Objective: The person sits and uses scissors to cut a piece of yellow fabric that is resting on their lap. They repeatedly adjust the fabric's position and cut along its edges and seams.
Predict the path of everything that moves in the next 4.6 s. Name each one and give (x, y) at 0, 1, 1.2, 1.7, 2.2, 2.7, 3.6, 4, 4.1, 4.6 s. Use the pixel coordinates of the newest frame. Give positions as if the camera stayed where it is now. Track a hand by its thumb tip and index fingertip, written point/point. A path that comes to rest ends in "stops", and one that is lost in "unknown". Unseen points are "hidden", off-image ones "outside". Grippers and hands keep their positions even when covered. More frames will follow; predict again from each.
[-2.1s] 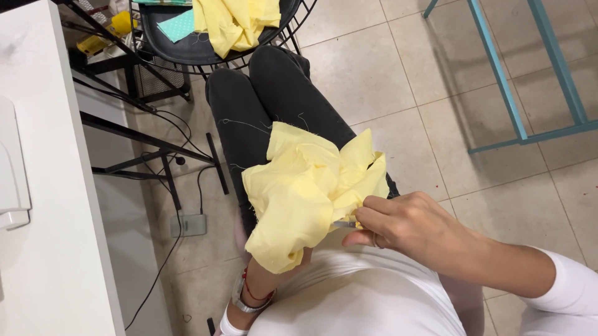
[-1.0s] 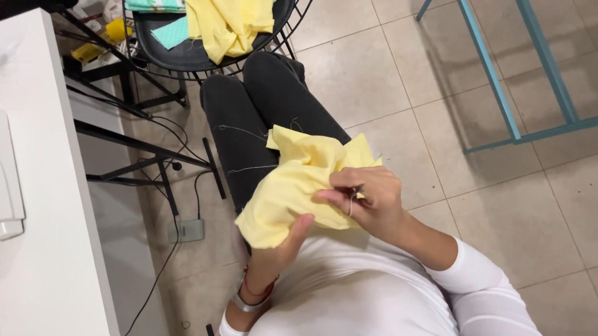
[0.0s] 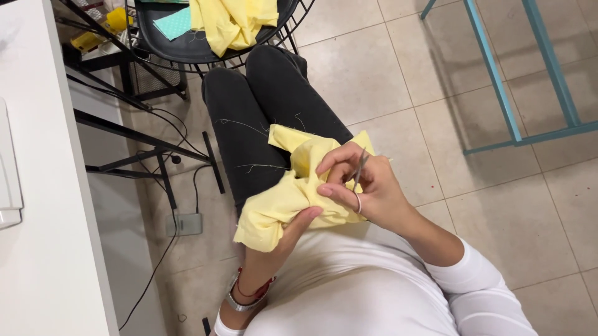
yellow fabric garment: (301, 185) (310, 185) (314, 185) stops
small metal scissors: (360, 174) (374, 201) (362, 250) (357, 245) (356, 243) (360, 245) stops
left hand: (327, 210)/(316, 190) (306, 218)/(297, 204) (314, 215)/(306, 204) (319, 214)/(313, 213) (327, 219)/(318, 223) (325, 222)/(321, 228) (329, 223)/(321, 223) (327, 223)/(319, 228) (326, 225)/(319, 233) (328, 224)/(324, 226)
right hand: (320, 190)/(322, 171) (340, 232)/(350, 211) (348, 289)/(353, 273) (342, 284)/(347, 273) (338, 279)/(347, 272) (341, 280)/(350, 274) (340, 285)/(350, 278) (340, 285)/(353, 280) (341, 283)/(354, 279) (337, 279)/(350, 274)

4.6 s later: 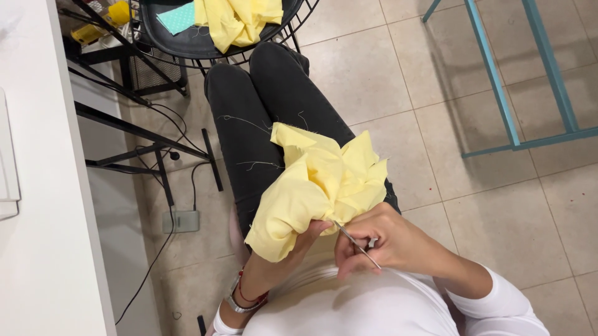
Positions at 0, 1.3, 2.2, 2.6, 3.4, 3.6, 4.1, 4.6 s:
yellow fabric garment: (314, 185) (310, 185) (297, 188) (273, 175) (245, 80) (169, 90) (252, 126) (262, 151)
small metal scissors: (357, 245) (401, 195) (401, 120) (323, 100) outside outside (362, 151) (373, 170)
left hand: (326, 222)/(321, 224) (322, 223)/(316, 193) (286, 230)/(277, 211) (215, 160)/(221, 149) (228, 198)/(243, 167) outside/(1, 106) (247, 18)/(243, 15) (308, 176)/(287, 161)
right hand: (333, 277)/(346, 272) (356, 227)/(350, 218) (363, 138)/(355, 121) (289, 119)/(286, 74) outside outside (338, 150)/(352, 154) (350, 168)/(360, 153)

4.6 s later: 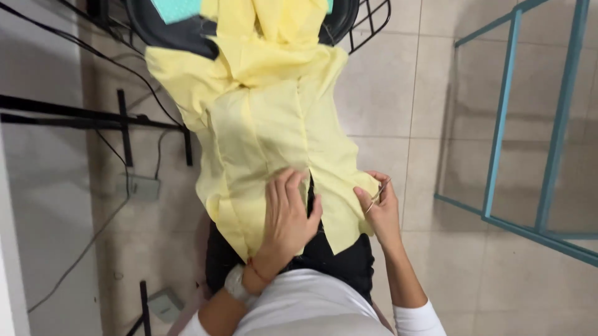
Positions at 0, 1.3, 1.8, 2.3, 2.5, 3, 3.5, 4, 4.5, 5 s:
small metal scissors: (377, 195) (326, 222) (324, 219) (323, 221) (353, 229) (338, 204) (339, 218) (336, 244) (311, 234) (312, 237)
left hand: (318, 190)/(303, 170) (299, 191)/(305, 191) (299, 187)/(306, 190) (298, 187)/(305, 190) (299, 182)/(303, 181) (293, 193)/(293, 197) (317, 190)/(306, 184) (299, 197)/(298, 196) stops
right hand: (357, 186)/(369, 171) (310, 242)/(317, 229) (308, 234)/(314, 227) (308, 237)/(315, 228) (314, 233)/(324, 223) (323, 190)/(325, 193) (324, 203)/(325, 202) (302, 253)/(313, 242) (292, 259)/(297, 256) (291, 257)/(300, 256)

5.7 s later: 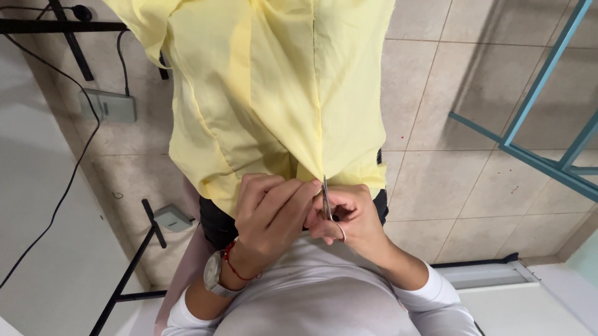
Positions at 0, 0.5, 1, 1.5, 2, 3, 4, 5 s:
small metal scissors: (329, 209) (329, 207) (338, 198) (399, 204) (444, 227) (336, 211) (355, 230) (369, 204)
left hand: (307, 187)/(317, 186) (311, 192)/(318, 188) (315, 182)/(313, 183) (325, 192)/(323, 186) (317, 177)/(328, 172) (306, 195)/(326, 183) (299, 192)/(316, 185) (321, 158)/(322, 159)
right hand: (302, 228)/(313, 223) (296, 229)/(308, 223) (306, 197)/(323, 179) (376, 180)/(379, 179) (376, 221)/(390, 208) (314, 238)/(319, 231) (312, 228)/(329, 207) (349, 182)/(354, 178)

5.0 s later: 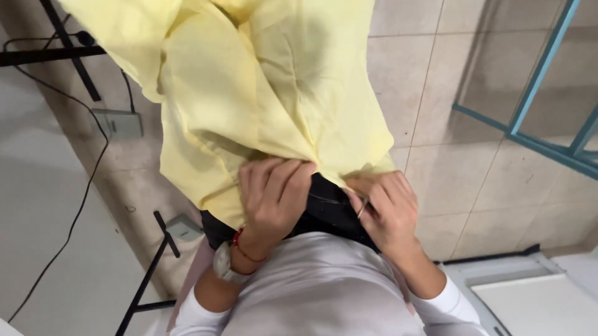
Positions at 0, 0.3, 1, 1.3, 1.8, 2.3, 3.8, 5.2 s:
small metal scissors: (363, 205) (337, 222) (323, 210) (322, 209) (320, 206) (321, 208) (417, 186) outside
left hand: (312, 162)/(313, 163) (303, 178)/(306, 176) (302, 179)/(305, 178) (301, 177)/(304, 177) (303, 182)/(307, 178) (301, 186)/(306, 181) (258, 182)/(255, 177) (135, 133)/(120, 73)
right hand: (343, 184)/(347, 180) (319, 254)/(319, 229) (300, 234)/(306, 225) (295, 236)/(303, 226) (294, 233)/(305, 220) (292, 228)/(310, 219) (396, 156)/(400, 159) outside

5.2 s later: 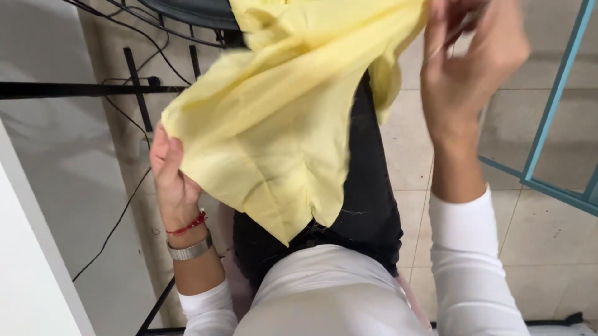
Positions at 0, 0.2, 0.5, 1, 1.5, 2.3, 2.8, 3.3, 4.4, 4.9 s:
yellow fabric garment: (285, 112) (281, 99) (283, 93) (300, 111) (294, 102) (290, 95) (294, 105) (298, 103) (292, 104) (292, 105)
small metal scissors: (458, 33) (416, 91) (373, 150) (416, 153) (399, 185) (338, 177) (352, 195) (330, 209) (412, 170) (410, 174)
left hand: (185, 143)/(181, 104) (205, 129)/(168, 92) (225, 155)/(224, 129) (222, 151)/(230, 138) (257, 177)/(255, 167) (294, 165)/(292, 161) (297, 188)/(298, 186) (295, 194)/(297, 194) (335, 180)/(327, 159) (331, 182)/(315, 183)
right hand: (439, 8)/(434, 19) outside (345, 138)/(377, 111) (399, 135)/(414, 115) (377, 181)/(400, 153) (331, 175)/(327, 166) (324, 187)/(333, 180) (316, 191)/(314, 192) (387, 161)/(396, 154) (385, 165)/(394, 159)

